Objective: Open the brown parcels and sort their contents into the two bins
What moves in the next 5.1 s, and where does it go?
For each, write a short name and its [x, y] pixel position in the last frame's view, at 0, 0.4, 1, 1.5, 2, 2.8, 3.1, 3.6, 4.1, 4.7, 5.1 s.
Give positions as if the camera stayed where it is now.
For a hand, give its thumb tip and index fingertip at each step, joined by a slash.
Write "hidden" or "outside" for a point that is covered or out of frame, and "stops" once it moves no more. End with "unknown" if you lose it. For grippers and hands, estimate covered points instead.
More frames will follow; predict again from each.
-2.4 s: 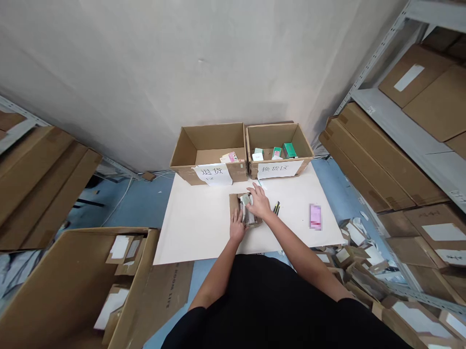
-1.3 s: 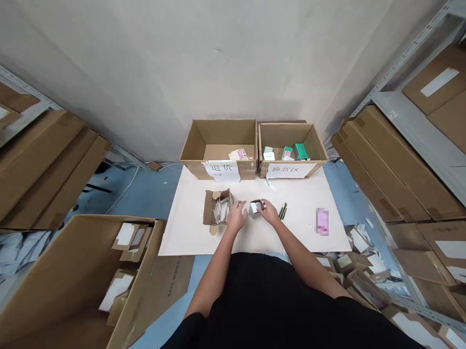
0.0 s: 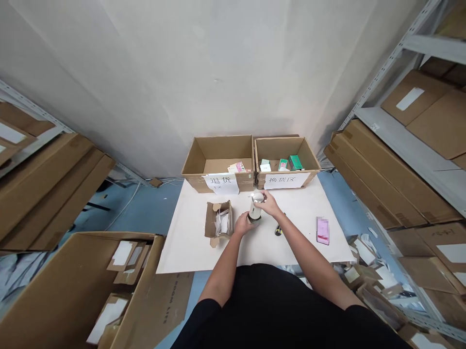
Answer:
white cylindrical bottle: [256, 206] [259, 185] [254, 187] [258, 183] [256, 181] [257, 180] [258, 182] [251, 198] [251, 213] [253, 216] hidden
left hand: [257, 224]/[252, 212] [249, 205]/[240, 192] [254, 181]/[236, 159] [261, 177]/[241, 152] [264, 178]/[239, 152] [263, 174]/[233, 151] [262, 174]/[252, 160] [254, 197]/[247, 184] [255, 220]/[251, 209] [249, 218]/[247, 211] [250, 217]/[247, 215]
right hand: [254, 204]/[255, 194] [256, 180]/[262, 158] [256, 198]/[258, 167] [254, 198]/[268, 166] [253, 203]/[265, 170] [255, 199]/[268, 169] [254, 199]/[271, 169] [258, 220]/[261, 198] [255, 223]/[255, 211] stops

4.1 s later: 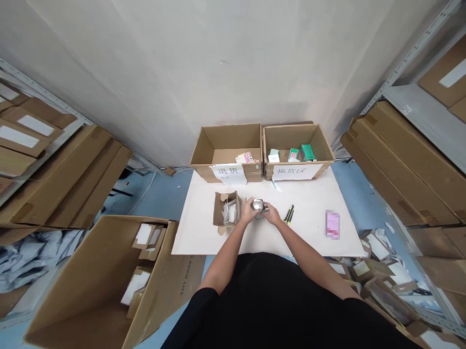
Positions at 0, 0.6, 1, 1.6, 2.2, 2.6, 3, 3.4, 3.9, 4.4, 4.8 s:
brown parcel with white padding: [228, 210] [228, 210] [228, 210] [228, 210] [228, 210] [228, 210] [228, 210] [228, 210] [224, 212] [228, 210] [286, 199]
small green product box: [258, 209] [259, 210] [257, 210] [260, 199] [274, 137] [271, 139] [273, 149] stops
left hand: [261, 211]/[257, 200] [255, 209]/[253, 202] [256, 208]/[253, 205] [260, 194]/[258, 193] [272, 126]/[271, 123] [270, 122]/[269, 121] [253, 121]/[253, 116] [225, 183]/[227, 178] [228, 232]/[226, 221] [228, 225]/[230, 220] [268, 217]/[276, 215]
right hand: [262, 214]/[262, 203] [263, 216]/[263, 205] [262, 216]/[263, 206] [264, 196]/[263, 196] [279, 124]/[278, 127] [275, 122]/[275, 125] [270, 125]/[272, 121] [250, 175]/[250, 167] [231, 231]/[228, 223] [240, 222]/[236, 222] [290, 224]/[286, 222]

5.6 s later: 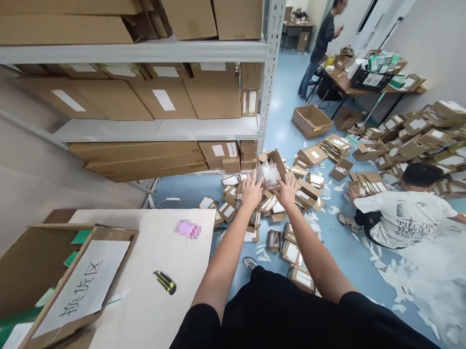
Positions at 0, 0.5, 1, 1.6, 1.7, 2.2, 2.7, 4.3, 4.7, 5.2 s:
left hand: [260, 190]/[263, 180] [229, 201]/[228, 188] [156, 285]/[140, 276] outside outside unknown
right hand: [276, 189]/[276, 183] [250, 187]/[248, 178] [169, 254]/[155, 247] outside outside unknown

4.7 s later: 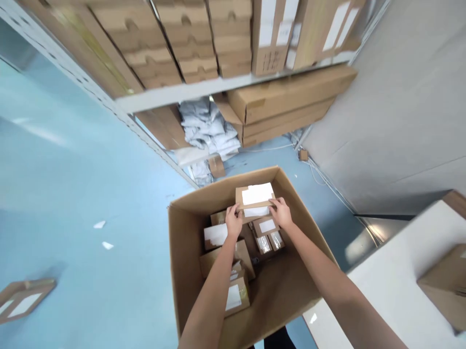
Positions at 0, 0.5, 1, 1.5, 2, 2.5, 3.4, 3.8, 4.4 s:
taped brown parcel with white label: [256, 200] [348, 248] outside outside outside outside outside outside outside
left hand: [239, 212]/[240, 204] [299, 248]/[309, 235] outside outside outside outside outside outside outside
right hand: [271, 207]/[268, 201] [374, 289]/[369, 267] outside outside outside outside outside outside outside

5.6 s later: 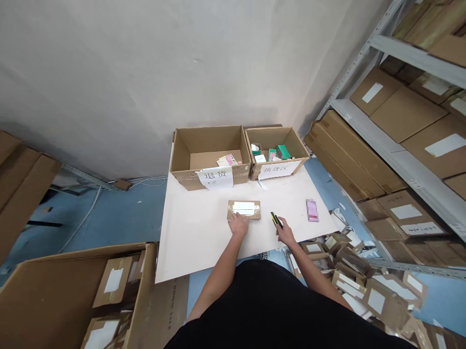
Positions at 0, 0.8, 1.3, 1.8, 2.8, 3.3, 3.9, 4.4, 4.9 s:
taped brown parcel with white label: [244, 209] [247, 213] [247, 213] [247, 213] [253, 213] [248, 211] stops
black and yellow utility knife: [277, 222] [267, 210] [265, 214] [270, 223] [272, 212] [265, 191] [266, 208] [271, 213] hidden
left hand: [247, 217]/[238, 213] [249, 218]/[246, 208] [249, 219]/[246, 208] [248, 219]/[246, 208] [245, 223]/[252, 211] stops
right hand: [278, 224]/[278, 217] [267, 210]/[268, 214] [262, 222]/[264, 217] [267, 220]/[268, 222] [262, 216]/[270, 214] [260, 198]/[265, 197] [266, 209]/[266, 209] [270, 214]/[270, 215] unknown

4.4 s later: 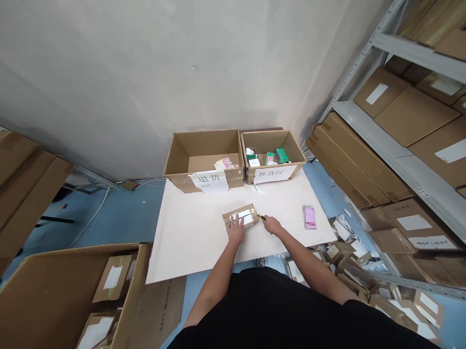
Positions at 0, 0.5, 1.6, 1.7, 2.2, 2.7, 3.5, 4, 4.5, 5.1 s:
taped brown parcel with white label: [241, 218] [240, 218] [237, 220] [231, 221] [225, 216] [222, 217] [221, 220] [225, 217] [235, 223] [233, 221]
black and yellow utility knife: [264, 219] hidden [250, 215] [248, 219] [237, 225] [231, 231] [235, 231] [238, 231] [252, 228] [249, 225]
left hand: [245, 225]/[244, 217] [245, 226]/[244, 217] [233, 234]/[230, 225] [222, 231]/[220, 225] [222, 232]/[219, 227] [219, 224]/[213, 212] [222, 230]/[216, 213] [224, 228]/[217, 214] [233, 227]/[229, 220] [233, 229]/[230, 216]

